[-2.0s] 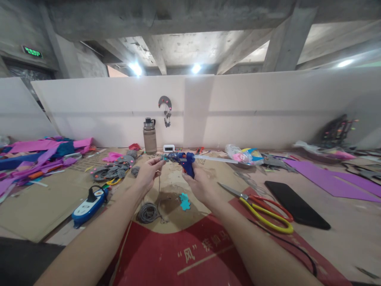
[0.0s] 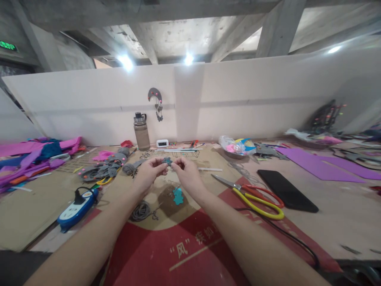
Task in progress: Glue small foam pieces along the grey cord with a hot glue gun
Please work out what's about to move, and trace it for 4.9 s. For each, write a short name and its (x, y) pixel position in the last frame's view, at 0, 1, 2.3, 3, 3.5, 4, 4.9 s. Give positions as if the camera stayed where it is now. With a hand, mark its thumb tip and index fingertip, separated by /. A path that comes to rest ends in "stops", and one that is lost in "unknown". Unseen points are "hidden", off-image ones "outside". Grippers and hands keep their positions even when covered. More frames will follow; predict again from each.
left hand: (169, 165)/(168, 163) (172, 166)/(170, 164) (171, 166)/(169, 166) (170, 166)/(169, 168) (169, 166)/(169, 169) (172, 168)/(171, 171) (170, 170)/(171, 165)

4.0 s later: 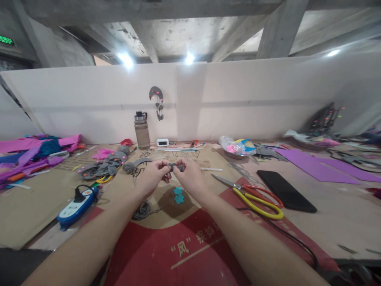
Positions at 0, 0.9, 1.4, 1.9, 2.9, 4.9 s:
blue hot glue gun: hidden hidden hidden hidden (188, 169) (179, 153)
small foam star on grey cord: (171, 167) (172, 165) (173, 166) (173, 166) (160, 157) (154, 152)
left hand: (173, 167)/(172, 170) (171, 169)/(172, 164) (165, 164)/(166, 162) (165, 160)/(168, 163) (162, 160)/(160, 159) (156, 155)/(150, 157)
right hand: (176, 167)/(174, 168) (176, 165)/(175, 169) (177, 166)/(177, 170) (178, 167)/(178, 171) (169, 177)/(167, 183) (176, 166)/(176, 163)

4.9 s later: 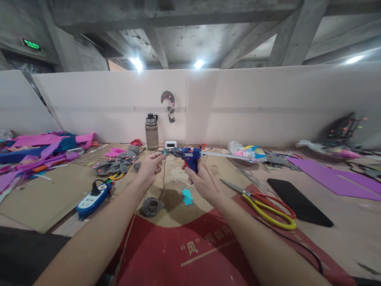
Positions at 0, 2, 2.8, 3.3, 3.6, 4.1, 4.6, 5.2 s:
blue hot glue gun: (191, 155) (198, 164) (211, 172) (211, 172) (211, 172) hidden hidden hidden
small foam star on grey cord: (166, 153) (166, 152) (179, 161) (181, 162) (182, 163) (183, 164) stops
left hand: (168, 156)/(162, 157) (170, 156)/(165, 156) (180, 165)/(176, 162) (183, 165)/(180, 162) (183, 163)/(180, 163) (185, 166)/(183, 165) (185, 166)/(184, 165) (183, 163)/(183, 165)
right hand: (187, 167)/(187, 165) (195, 169)/(199, 171) (183, 165)/(184, 165) (185, 164)/(185, 167) (185, 163)/(185, 167) (187, 162)/(186, 168) (188, 162)/(186, 169) (188, 162)/(187, 171)

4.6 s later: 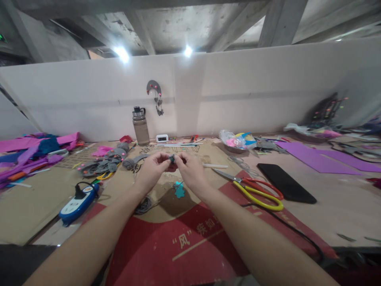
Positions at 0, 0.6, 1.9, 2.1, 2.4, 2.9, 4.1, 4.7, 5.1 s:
right hand: (176, 156)/(174, 164) (176, 156)/(176, 165) (175, 158)/(174, 167) (175, 157)/(174, 167) (178, 156)/(176, 165) (175, 158)/(174, 167) (175, 160)/(175, 160) (179, 161)/(180, 163) (176, 165)/(177, 166)

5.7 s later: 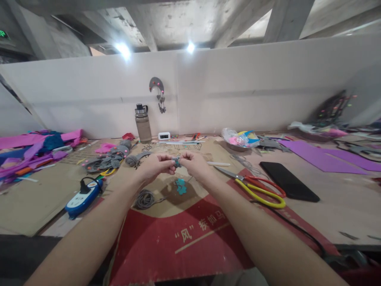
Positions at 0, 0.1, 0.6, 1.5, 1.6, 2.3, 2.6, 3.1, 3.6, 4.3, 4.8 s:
blue hot glue gun: hidden hidden hidden (195, 152) (193, 146) (184, 146) (183, 147) (183, 147) (188, 145) (195, 153) (200, 158)
small foam star on grey cord: (177, 162) (177, 163) (171, 158) (160, 148) (159, 147) (157, 147) (159, 148) (159, 148) (157, 146) (167, 150) (171, 152)
left hand: (177, 162)/(178, 163) (177, 164)/(177, 164) (171, 158)/(170, 157) (159, 148)/(159, 148) (159, 147)/(158, 148) (158, 147)/(157, 148) (159, 147)/(158, 148) (160, 148)/(159, 148) (157, 147)/(155, 148) (167, 153)/(165, 152) (170, 155)/(166, 153)
right hand: (181, 160)/(181, 161) (179, 161)/(180, 163) (175, 160)/(176, 158) (191, 161)/(191, 161) (190, 158)/(188, 154) (179, 158)/(179, 152) (179, 159)/(180, 155) (180, 159)/(184, 163) (182, 155)/(184, 151) (179, 156)/(184, 153) (177, 155)/(177, 155)

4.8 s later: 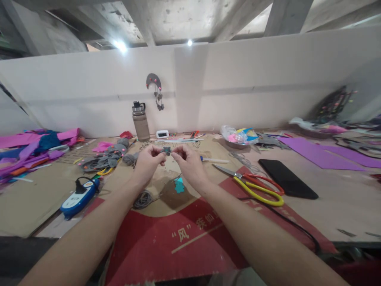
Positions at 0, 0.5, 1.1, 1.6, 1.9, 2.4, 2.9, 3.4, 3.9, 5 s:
small foam star on grey cord: (167, 150) (172, 154) (170, 155) (170, 156) (173, 155) (172, 158) (172, 157) (172, 159) (171, 166) (162, 154)
left hand: (166, 153)/(163, 152) (173, 157)/(171, 154) (170, 155)/(170, 156) (170, 156)/(170, 158) (173, 156)/(172, 158) (169, 153)/(170, 161) (160, 155)/(162, 153) (162, 149)/(166, 154) (171, 164)/(173, 164) (162, 154)/(161, 157)
right hand: (174, 153)/(174, 153) (177, 150)/(177, 155) (174, 152)/(174, 159) (174, 154)/(175, 160) (177, 152)/(178, 153) (177, 155)/(176, 159) (177, 154)/(177, 159) (175, 155)/(177, 161) (175, 164)/(174, 166) (168, 166)/(166, 170)

